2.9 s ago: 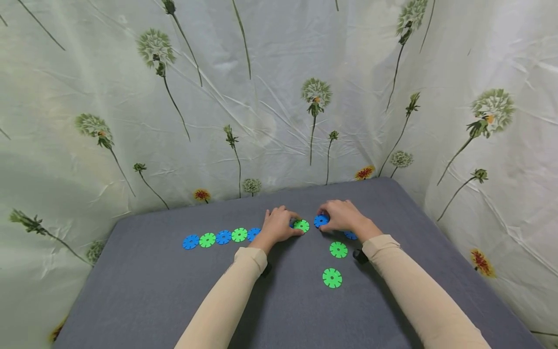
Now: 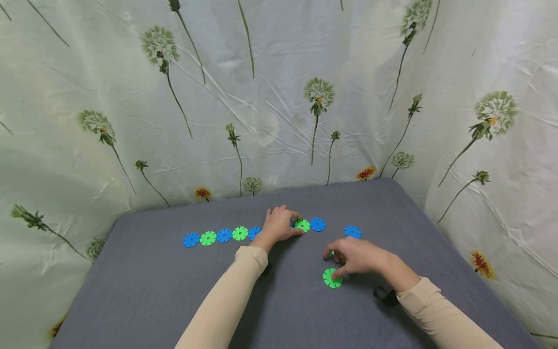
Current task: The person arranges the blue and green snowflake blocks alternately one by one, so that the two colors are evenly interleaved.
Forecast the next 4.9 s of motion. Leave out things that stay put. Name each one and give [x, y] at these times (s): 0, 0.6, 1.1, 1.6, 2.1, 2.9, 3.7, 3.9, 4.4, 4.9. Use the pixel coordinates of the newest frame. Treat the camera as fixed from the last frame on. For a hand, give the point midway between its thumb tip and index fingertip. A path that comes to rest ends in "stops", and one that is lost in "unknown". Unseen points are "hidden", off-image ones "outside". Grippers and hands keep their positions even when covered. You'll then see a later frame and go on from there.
green snowflake block: [332, 277] [332, 278] [333, 276] [334, 277] [338, 265] [344, 227] [338, 220] [336, 221] stops
left hand: [302, 227] [301, 227] [301, 227] [304, 225] [315, 226] stops
right hand: [327, 272] [329, 284] [330, 283] [330, 285] [334, 271] [340, 231] [334, 222] [332, 223] stops

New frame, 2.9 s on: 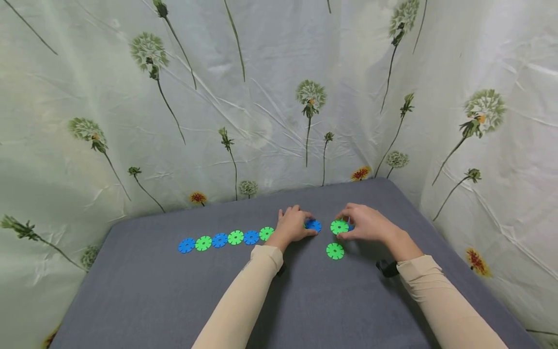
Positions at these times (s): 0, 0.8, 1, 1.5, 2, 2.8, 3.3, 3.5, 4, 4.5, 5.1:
green snowflake block: [339, 228] [333, 221] [332, 222] stops
left hand: [314, 227] [314, 226] [315, 226] [314, 226] [314, 226] [314, 227] [319, 224] [322, 224] stops
right hand: [335, 232] [329, 223] [327, 224] [324, 226] [324, 227] [324, 226] [335, 231] [339, 234] [343, 237] [345, 236] [347, 232]

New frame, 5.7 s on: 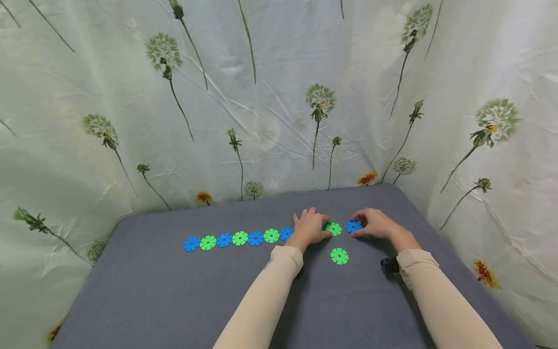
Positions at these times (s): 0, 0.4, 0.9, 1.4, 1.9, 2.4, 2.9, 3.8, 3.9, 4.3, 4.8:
green snowflake block: [339, 256] [339, 256] [339, 256] [339, 256] [339, 256] [339, 256] [340, 257] [346, 257] [347, 256] [347, 257] [351, 253]
right hand: [350, 229] [346, 230] [345, 230] [346, 229] [352, 243] [341, 260] [338, 261] [341, 261] [342, 261] [343, 261] [347, 257]

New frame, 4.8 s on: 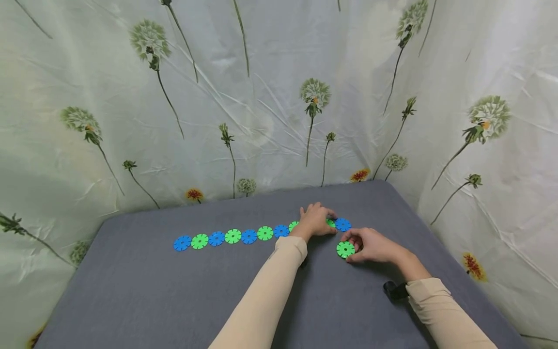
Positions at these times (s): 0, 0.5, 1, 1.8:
green snowflake block: [345, 249] [367, 231] [367, 227] [360, 225]
right hand: [342, 253] [363, 235] [364, 230] [357, 228]

